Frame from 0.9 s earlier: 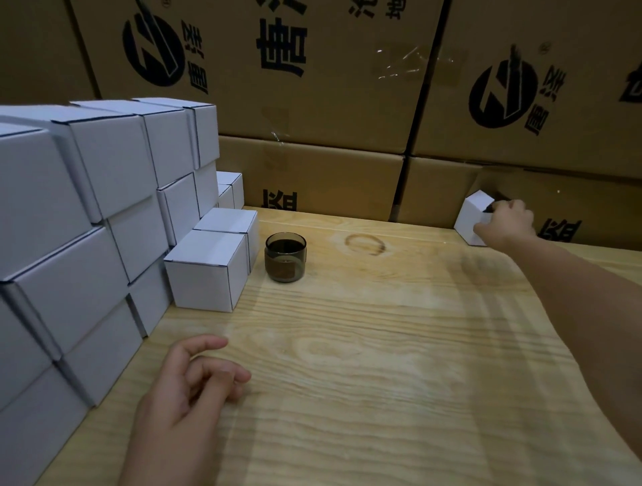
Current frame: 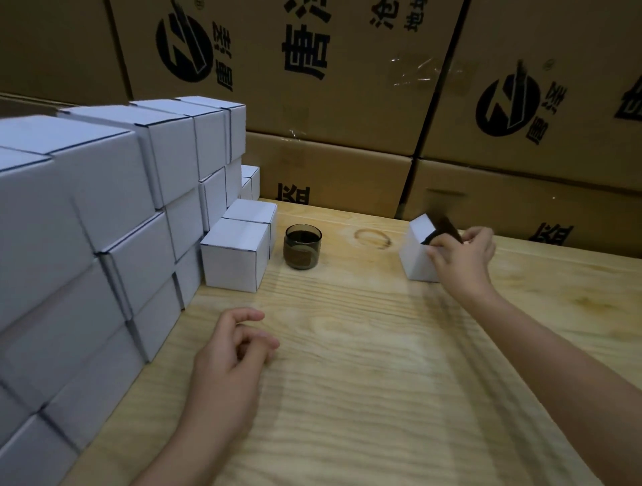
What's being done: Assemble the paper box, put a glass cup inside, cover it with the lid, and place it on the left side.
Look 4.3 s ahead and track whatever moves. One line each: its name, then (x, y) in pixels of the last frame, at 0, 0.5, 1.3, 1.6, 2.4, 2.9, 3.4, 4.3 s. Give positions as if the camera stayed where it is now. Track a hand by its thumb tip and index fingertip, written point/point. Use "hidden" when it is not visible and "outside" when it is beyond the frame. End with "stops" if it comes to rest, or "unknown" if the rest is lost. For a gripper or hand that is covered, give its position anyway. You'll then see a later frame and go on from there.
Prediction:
small white paper box: (426, 251) (340, 366) (324, 377) (320, 389) (330, 405) (330, 411) (324, 407) (333, 414)
dark smoked glass cup: (302, 248) (302, 248) (302, 248) (302, 248) (302, 248) (302, 248) (300, 252) (334, 355)
left hand: (260, 332)/(269, 319) (314, 363)/(297, 286) (311, 347)/(295, 290) (284, 324)/(288, 293) (317, 407)/(314, 319) (316, 416)/(311, 312) (316, 420)/(313, 317) (323, 410)/(311, 318)
right hand: (429, 245)/(431, 249) (334, 383)/(338, 372) (374, 349)/(371, 364) (372, 374)/(359, 351) (390, 371)/(364, 316) (310, 214)/(334, 199) (278, 243)/(306, 222) (373, 339)/(310, 314)

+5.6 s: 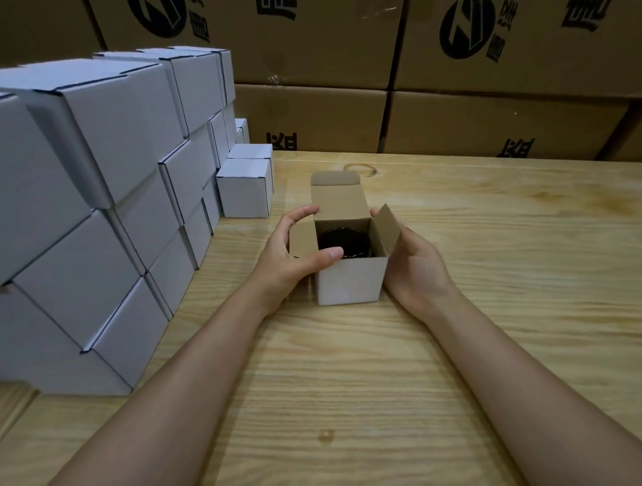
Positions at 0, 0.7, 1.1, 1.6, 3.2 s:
small white paper box: (348, 264) (348, 265) (350, 263) (350, 264) (234, 210)
left hand: (342, 260)/(325, 208) (309, 218)/(332, 208) (328, 228)/(338, 211) (323, 226)/(338, 221) (305, 241)/(306, 256)
right hand: (388, 215)/(363, 208) (360, 239)/(351, 209) (361, 234)/(357, 200) (359, 244)/(357, 226) (244, 221)/(253, 176)

